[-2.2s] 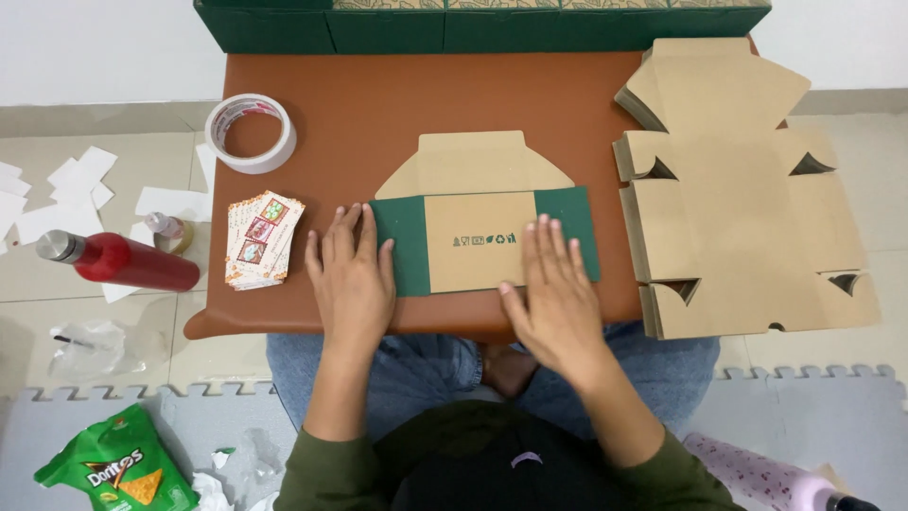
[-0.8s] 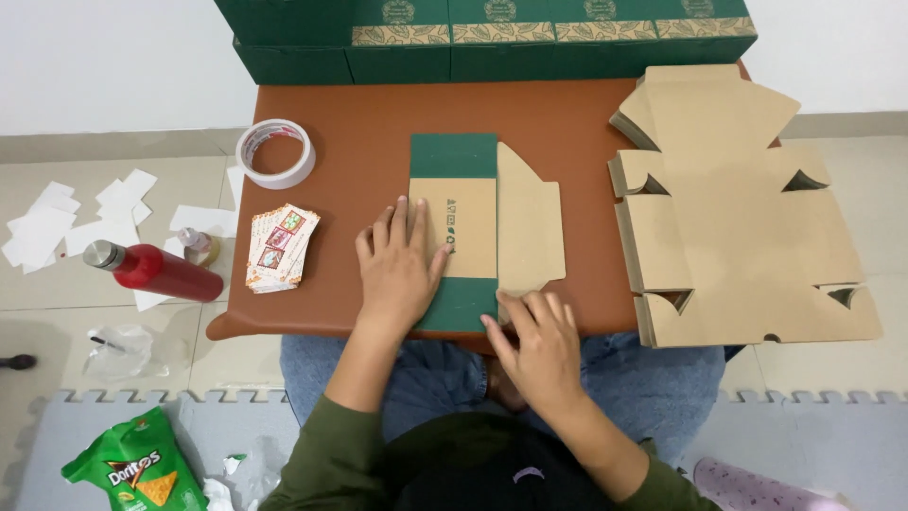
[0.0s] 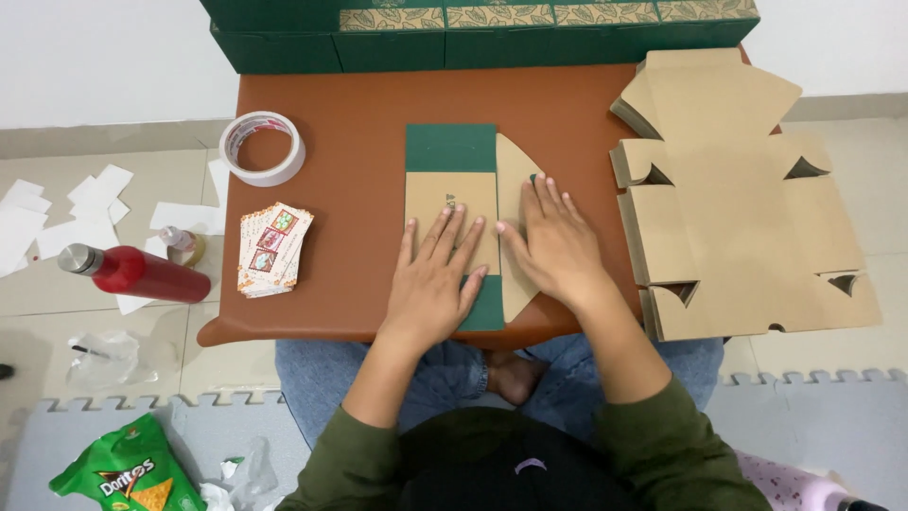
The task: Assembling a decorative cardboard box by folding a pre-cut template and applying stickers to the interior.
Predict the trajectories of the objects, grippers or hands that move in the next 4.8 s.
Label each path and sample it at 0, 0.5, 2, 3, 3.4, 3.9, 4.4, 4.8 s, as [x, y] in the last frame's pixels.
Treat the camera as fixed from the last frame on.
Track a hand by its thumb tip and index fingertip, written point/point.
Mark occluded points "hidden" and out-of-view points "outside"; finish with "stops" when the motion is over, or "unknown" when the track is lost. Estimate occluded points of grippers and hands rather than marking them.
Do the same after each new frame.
green and brown cardboard box template: [468, 227] [472, 226] [454, 226] [460, 243] [454, 242] [461, 243] stops
left hand: [486, 267]/[482, 219] [488, 267]/[484, 220] [374, 258]/[379, 246] [410, 265]/[404, 231] [460, 277]/[462, 235] stops
right hand: [500, 224]/[530, 187] [506, 334]/[538, 273] [530, 291]/[550, 248] [473, 316]/[479, 253] [492, 296]/[507, 246] [491, 230]/[507, 194] [507, 299]/[520, 253] [486, 204]/[504, 172]

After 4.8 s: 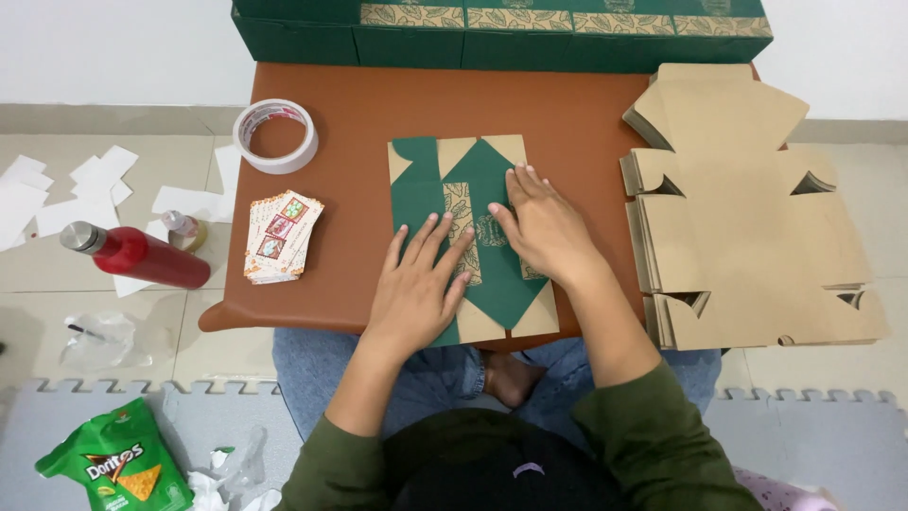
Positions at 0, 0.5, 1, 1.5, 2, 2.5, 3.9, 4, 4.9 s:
green and brown cardboard box template: [468, 238] [466, 239] [476, 177] [479, 158] [485, 155] [496, 183] [487, 189] [486, 189] [478, 186]
left hand: [469, 272]/[472, 232] [461, 260]/[426, 200] [477, 288]/[471, 235] [485, 307]/[499, 259] [426, 260]/[437, 262] [453, 316]/[457, 303] [523, 294]/[509, 234] [526, 293]/[515, 238] [528, 296]/[514, 241]
right hand: [494, 204]/[511, 174] [489, 317]/[514, 247] [582, 143]/[582, 142] [540, 194]/[529, 164] [577, 261]/[551, 251] [589, 304]/[570, 281] [544, 348]/[544, 306] [543, 319]/[533, 283] [548, 279]/[533, 247]

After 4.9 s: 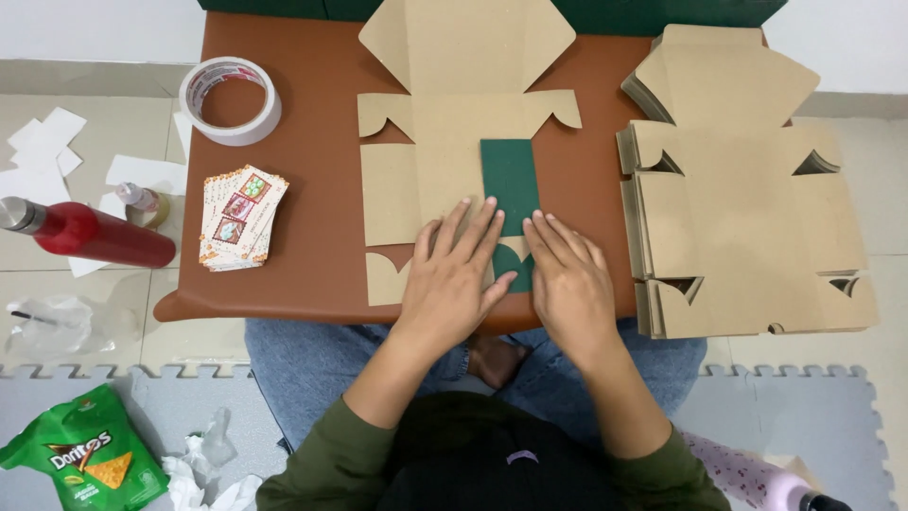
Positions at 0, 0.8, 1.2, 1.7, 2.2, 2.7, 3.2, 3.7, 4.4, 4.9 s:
left hand: [517, 274]/[504, 216] [518, 274]/[501, 216] [517, 273]/[500, 216] [516, 273]/[500, 214] [518, 274]/[500, 216] [517, 273]/[500, 217] [470, 276]/[465, 224] [425, 321]/[347, 257] [468, 339]/[454, 257] [475, 307]/[452, 235]
right hand: [538, 257]/[523, 223] [548, 268]/[527, 233] [516, 176]/[507, 141] [513, 166]/[501, 146] [500, 159]/[502, 135] [506, 187]/[512, 150] [496, 291]/[508, 238] [490, 292]/[501, 240] [493, 292]/[487, 243] [477, 315]/[462, 270]

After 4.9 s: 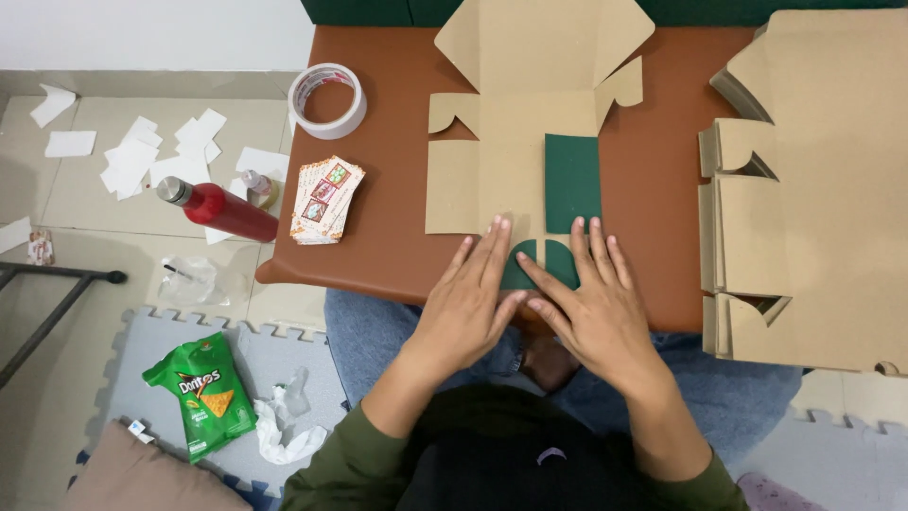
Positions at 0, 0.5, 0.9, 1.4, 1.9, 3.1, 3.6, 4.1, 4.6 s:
green and brown cardboard box template: [533, 142] [536, 144] [537, 142] [543, 139] [541, 147] [542, 180] stops
left hand: [525, 293]/[507, 220] [524, 315]/[508, 247] [514, 292]/[493, 242] [502, 288]/[476, 227] [510, 295]/[515, 231] [511, 250]/[495, 202] [499, 219]/[498, 182] [499, 220]/[503, 174] [506, 195]/[497, 151]
right hand: [528, 303]/[518, 257] [529, 299]/[516, 256] [528, 301]/[516, 257] [527, 300]/[516, 259] [532, 317]/[518, 274] [505, 327]/[518, 260] stops

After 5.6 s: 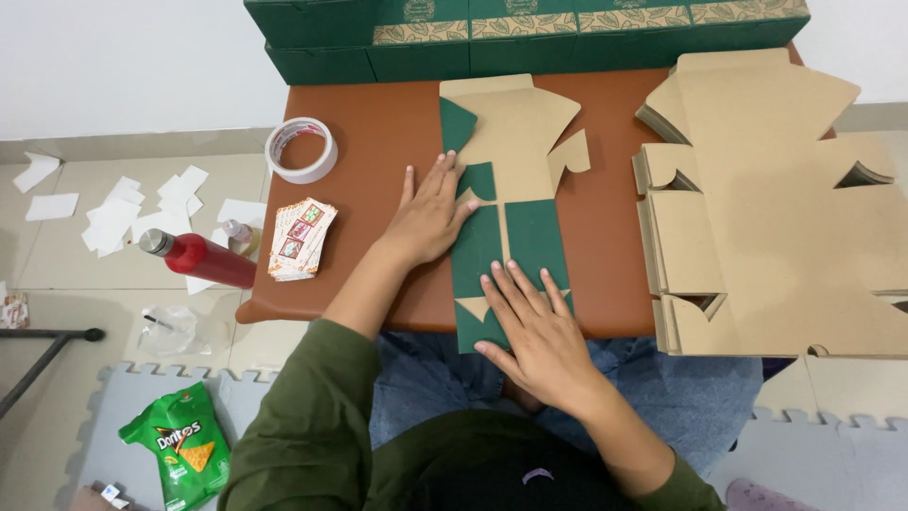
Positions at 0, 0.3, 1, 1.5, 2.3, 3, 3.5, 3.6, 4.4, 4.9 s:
green and brown cardboard box template: [502, 206] [502, 205] [502, 207] [502, 208] [496, 214] [487, 213] [479, 207] [479, 208] [468, 206] [467, 208]
left hand: [475, 199]/[462, 169] [478, 163]/[461, 130] [486, 157]/[463, 121] [466, 142]/[446, 116] [405, 182]/[381, 178] [526, 287]/[526, 256] [513, 264]/[518, 257] [512, 265]/[515, 260] [503, 255]/[513, 244] [495, 256]/[511, 243]
right hand: [475, 344]/[483, 279] [474, 342]/[482, 278] [475, 346]/[483, 280] [506, 348]/[520, 277] [610, 325]/[633, 279] [606, 307]/[609, 302] [558, 302]/[550, 298] [557, 295]/[552, 289] [537, 286]/[538, 286] [532, 279]/[536, 278]

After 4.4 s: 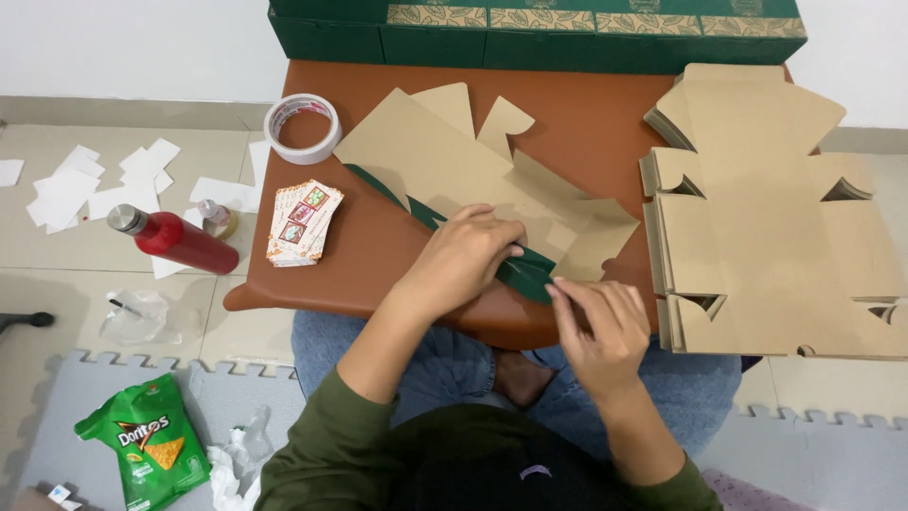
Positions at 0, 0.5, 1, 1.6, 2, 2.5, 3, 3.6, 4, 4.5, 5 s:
green and brown cardboard box template: [487, 197] [486, 198] [479, 199] [477, 197] [509, 191] [509, 211] [503, 211] [501, 212] [500, 211] [509, 208] [508, 207]
left hand: [518, 248]/[526, 237] [510, 248]/[524, 237] [509, 259]/[526, 260] [524, 279]/[528, 283] [487, 250]/[478, 259] [488, 345]/[498, 331] [486, 342]/[498, 314] [471, 338]/[473, 329] [470, 313]/[473, 310] [463, 305]/[463, 301] [467, 296]/[477, 291]
right hand: [553, 279]/[555, 279] [549, 272]/[554, 270] [528, 277]/[529, 277] [580, 270]/[572, 254] [581, 285]/[604, 263] [577, 333]/[574, 317] [500, 402]/[495, 339] [508, 295]/[511, 289] [506, 285]/[504, 284] [498, 286]/[495, 282] [499, 286]/[482, 269]

